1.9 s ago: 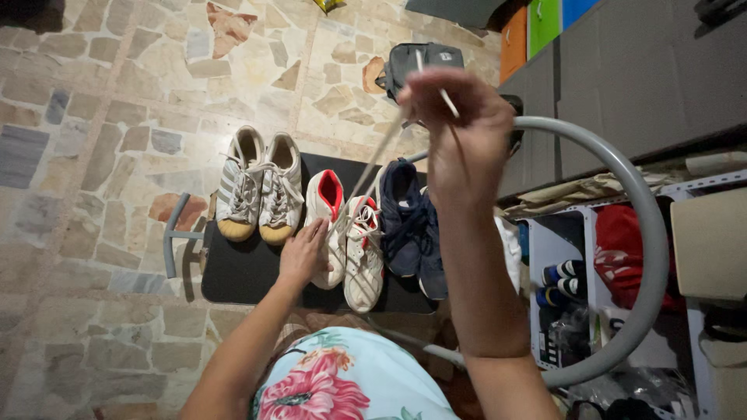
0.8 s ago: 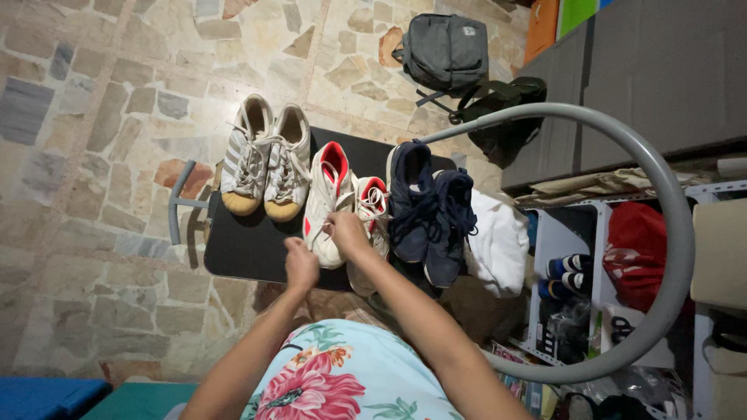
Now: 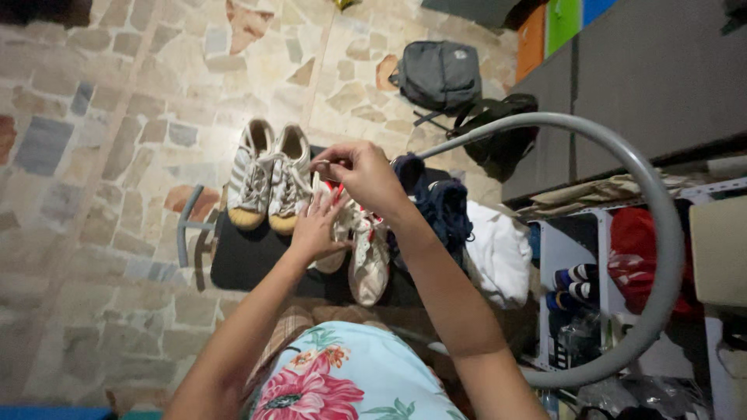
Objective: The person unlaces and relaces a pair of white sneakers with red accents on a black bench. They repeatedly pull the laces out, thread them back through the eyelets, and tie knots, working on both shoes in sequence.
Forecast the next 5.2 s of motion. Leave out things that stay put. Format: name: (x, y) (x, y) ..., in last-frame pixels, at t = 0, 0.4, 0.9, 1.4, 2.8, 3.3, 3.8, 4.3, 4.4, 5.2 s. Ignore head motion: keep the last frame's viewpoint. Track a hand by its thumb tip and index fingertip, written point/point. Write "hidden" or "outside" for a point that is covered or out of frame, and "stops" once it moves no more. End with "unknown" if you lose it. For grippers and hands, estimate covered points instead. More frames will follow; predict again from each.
white shoelace: (333, 198) (383, 184) (426, 156) (396, 141) (334, 191) (343, 187) (342, 186) (377, 218) (376, 218) (343, 233)
left hand: (350, 248)/(345, 196) (333, 259)/(353, 210) (336, 244)/(363, 220) (352, 196)/(360, 199) (326, 172)/(335, 175) (348, 179)/(352, 177) (294, 160)/(298, 162) (253, 204)/(246, 202) (298, 217)/(298, 208) (331, 233)/(334, 224)
right hand: (325, 169)/(314, 167) (397, 140)/(354, 120) (463, 24)/(428, 1) (416, 8)/outside (338, 197)/(334, 187) (332, 198)/(338, 184) (410, 156)/(395, 166) (608, 132)/(610, 118) (637, 140)/(639, 122) (354, 225)/(355, 225)

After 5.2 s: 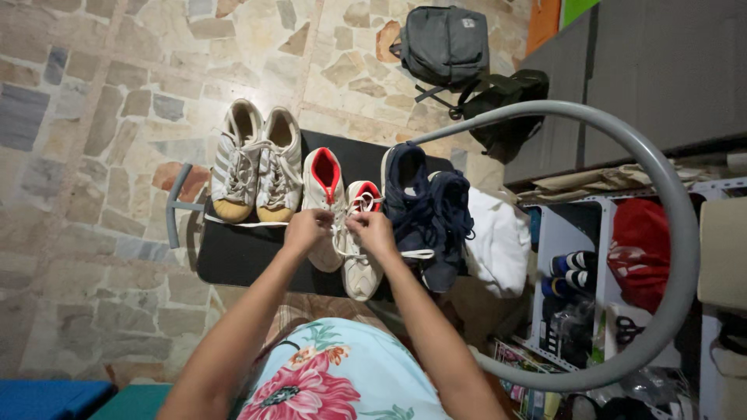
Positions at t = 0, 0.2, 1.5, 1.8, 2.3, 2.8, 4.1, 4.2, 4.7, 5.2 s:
white shoelace: (338, 228) (336, 222) (331, 221) (330, 217) (330, 219) (326, 213) (328, 193) (323, 200) (333, 173) (350, 195)
left hand: (326, 226)/(330, 216) (334, 225)/(328, 219) (332, 221)/(327, 217) (324, 216)/(325, 211) (322, 221)/(324, 216) (318, 218)/(320, 214) (318, 224)/(320, 157) (322, 246)/(325, 189) (327, 220)/(341, 189) (314, 224)/(304, 214)
right hand: (350, 220)/(351, 219) (344, 218)/(341, 215) (337, 220)/(338, 218) (342, 217)/(340, 215) (333, 218)/(338, 210) (329, 218)/(331, 202) (331, 192)/(332, 197) (326, 195)/(329, 198) (351, 112)/(346, 133) (449, 129)/(435, 141)

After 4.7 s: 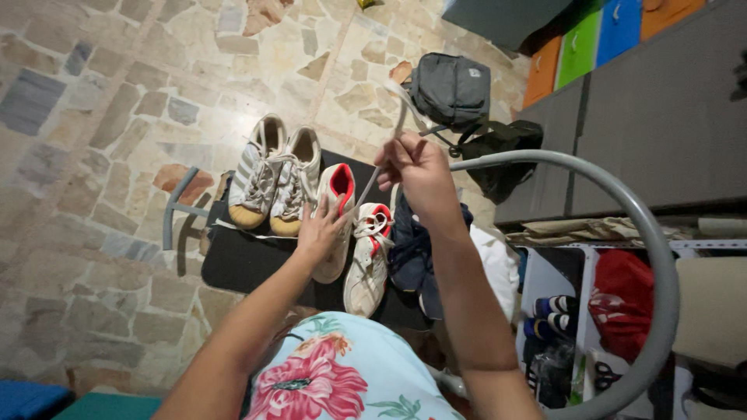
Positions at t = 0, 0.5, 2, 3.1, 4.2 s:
white sneaker with red lining: (334, 222) (334, 219) (334, 219) (327, 237) (329, 236)
white shoelace: (365, 192) (367, 215) (266, 218) (319, 250) (322, 245)
left hand: (335, 235)/(354, 208) (323, 238)/(314, 226) (239, 121)/(222, 93) (302, 240)/(300, 239) (310, 239)/(310, 235)
right hand: (392, 141)/(383, 158) (474, 168)/(460, 178) (285, 277)/(284, 289) (325, 253)/(327, 248) (321, 257)/(325, 250)

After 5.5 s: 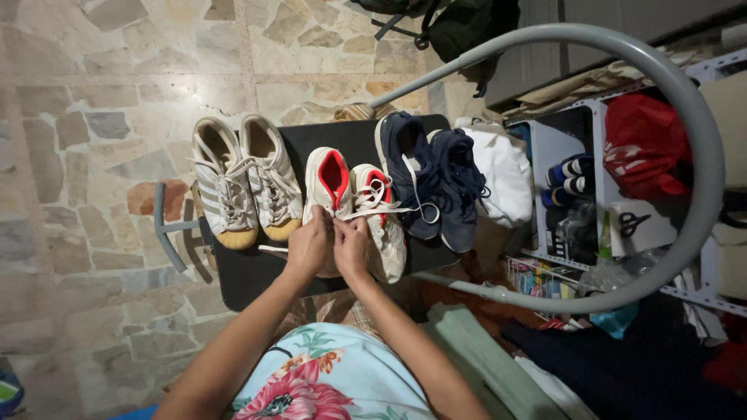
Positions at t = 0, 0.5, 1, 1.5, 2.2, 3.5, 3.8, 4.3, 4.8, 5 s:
white shoelace: (338, 218) (332, 223) (330, 217) (347, 213) (339, 220) (354, 212) (403, 250) (398, 232) (419, 231) (420, 231)
left hand: (330, 222)/(320, 216) (320, 227)/(318, 228) (327, 224)/(325, 204) (330, 247)/(331, 214) (318, 232)/(312, 212) (338, 267)/(341, 202) (323, 272)/(335, 203) (335, 227)/(340, 212) (358, 216)/(357, 205) (365, 220)/(363, 214)
right hand: (336, 227)/(335, 220) (335, 224)/(336, 221) (337, 226)/(336, 217) (406, 179)/(392, 189) (347, 218)/(345, 215) (379, 195)/(378, 198) (696, 179)/(682, 200) (676, 243)/(622, 270) (648, 197)/(625, 193) (647, 168)/(619, 170)

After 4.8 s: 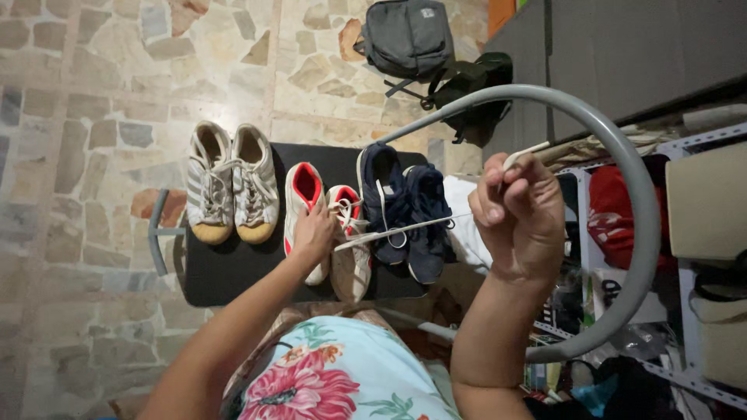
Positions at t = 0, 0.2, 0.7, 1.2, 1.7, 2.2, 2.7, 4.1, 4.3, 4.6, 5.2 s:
white sneaker with red lining: (306, 222) (306, 222) (306, 222) (306, 223) (307, 226) (306, 225) (304, 226) (296, 227) (297, 227) (295, 229) (290, 231)
white shoelace: (373, 236) (375, 236) (337, 226) (334, 228) (328, 231) (321, 234) (319, 235) (296, 211) (256, 178) (197, 155) (267, 164)
left hand: (331, 229)/(332, 219) (337, 233)/(336, 228) (216, 227)/(208, 219) (322, 232)/(311, 218) (317, 229)/(311, 228) (313, 224)/(309, 227) (313, 226)/(307, 227) (278, 203)/(279, 196) (172, 123)/(177, 115) outside (242, 115)/(248, 100)
right hand: (528, 189)/(512, 185) (530, 167)/(512, 169) (470, 148)/(463, 143) (341, 217)/(342, 216) (331, 226)/(335, 222) (328, 231)/(332, 228) (323, 232)/(327, 229) (311, 223)/(312, 213) (311, 217)/(316, 212) (310, 219)/(316, 213) (290, 158)/(282, 130)

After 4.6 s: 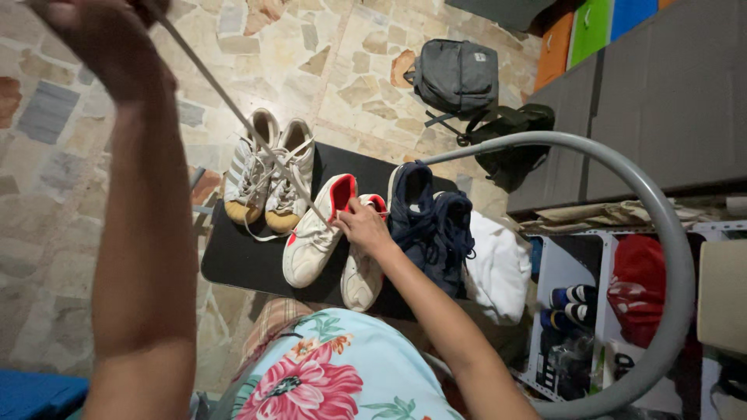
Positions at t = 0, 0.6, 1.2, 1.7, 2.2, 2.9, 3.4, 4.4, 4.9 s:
white sneaker with red lining: (317, 231) (318, 231) (318, 231) (318, 231) (318, 231) (318, 231) (331, 230) stops
white shoelace: (257, 140) (320, 162) (342, 238) (335, 238) (297, 223) (273, 238) (303, 215) (325, 239) (328, 240)
left hand: outside (312, 113)/(322, 101) (305, 218)/(307, 237) (300, 216)/(307, 217) (114, 51)/(110, 26) (232, 155)/(249, 158) (272, 202)/(282, 205) (326, 237)/(320, 235) (323, 238)/(317, 239)
right hand: (334, 225)/(341, 221) (341, 162)/(338, 135) (423, 190)/(398, 209) (443, 216)/(414, 228) (436, 218)/(423, 226) (270, 282)/(263, 286) (348, 238)/(343, 236) (341, 240)/(342, 238) (339, 238)/(339, 244)

